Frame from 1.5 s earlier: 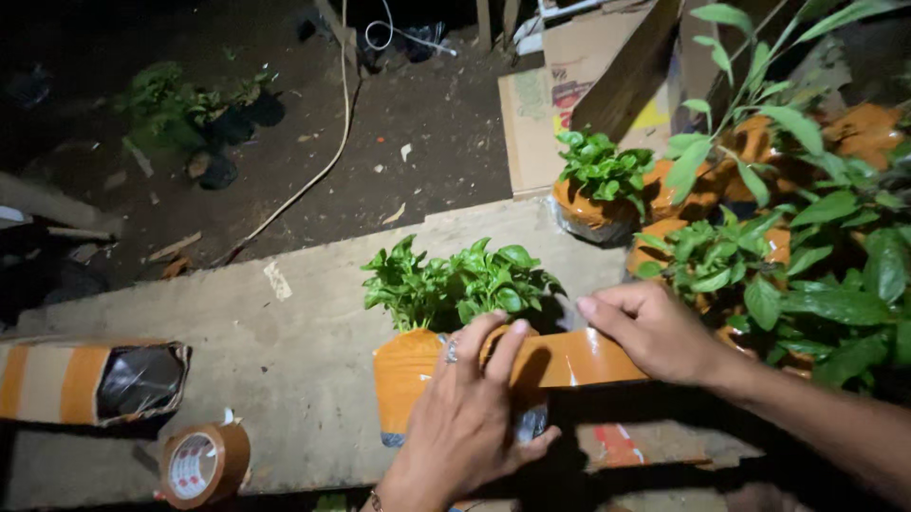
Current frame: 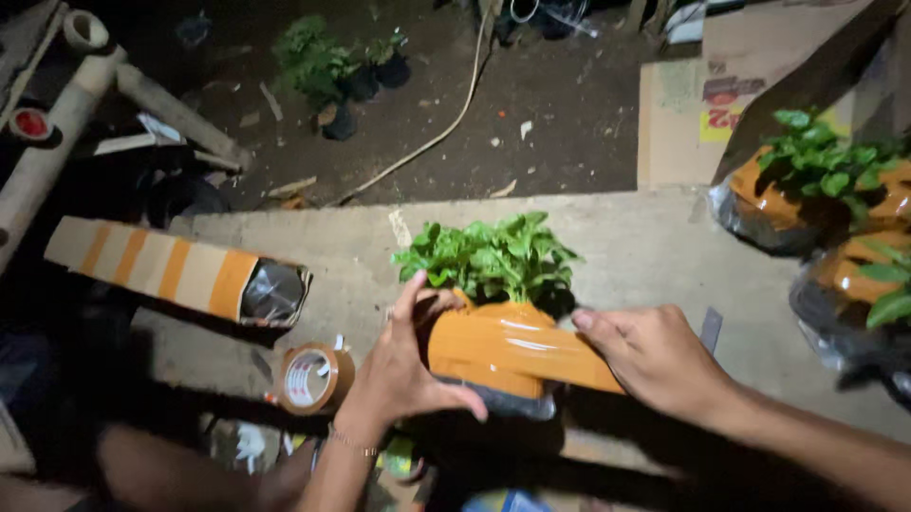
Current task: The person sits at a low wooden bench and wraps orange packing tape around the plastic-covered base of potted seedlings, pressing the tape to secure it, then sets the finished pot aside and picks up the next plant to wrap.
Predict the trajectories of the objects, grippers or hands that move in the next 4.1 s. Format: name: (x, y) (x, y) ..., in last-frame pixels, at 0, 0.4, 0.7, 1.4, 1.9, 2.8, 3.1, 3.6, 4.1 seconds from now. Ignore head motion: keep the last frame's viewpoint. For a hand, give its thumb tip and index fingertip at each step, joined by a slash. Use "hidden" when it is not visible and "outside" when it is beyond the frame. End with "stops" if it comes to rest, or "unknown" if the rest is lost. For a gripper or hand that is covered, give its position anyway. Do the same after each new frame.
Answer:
pair of seedlings in orange-taped plastic pots: (487, 327) (478, 322) (497, 313) (551, 332) (575, 313) (567, 296) (576, 306) (530, 315) (511, 322)
roll of orange packing tape: (619, 367) (589, 351) (615, 342) (530, 295) (736, 329) (702, 340) (718, 363) (519, 293) (441, 300)
left hand: (484, 419)/(415, 278) (504, 428)/(535, 307) (509, 412)/(545, 312) (535, 377)/(457, 269) (568, 388)/(500, 279) (506, 356)/(499, 318) (494, 352)/(512, 348) (577, 394)/(476, 339) (526, 350)/(406, 302)
right hand: (584, 322)/(592, 340) (556, 302)/(571, 329) (567, 292)/(579, 308) (510, 256)/(525, 285) (688, 275)/(726, 312) (683, 315)/(696, 342) (694, 310)/(704, 334) (459, 250)/(524, 269) (406, 258)/(431, 282)

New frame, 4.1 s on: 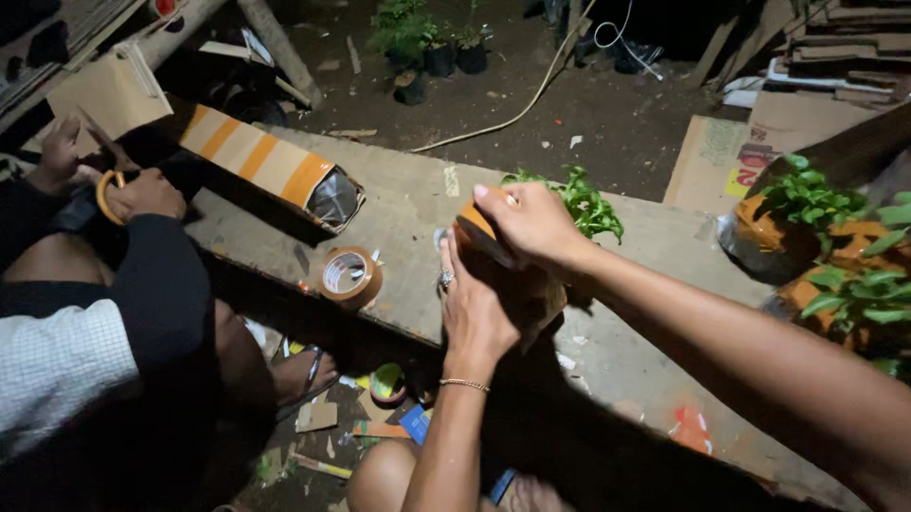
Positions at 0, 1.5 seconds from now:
roll of orange packing tape: (488, 236) (584, 362)
left hand: (542, 298)/(460, 229) (523, 202)/(480, 219)
right hand: (475, 191)/(482, 222) (571, 339)/(558, 339)

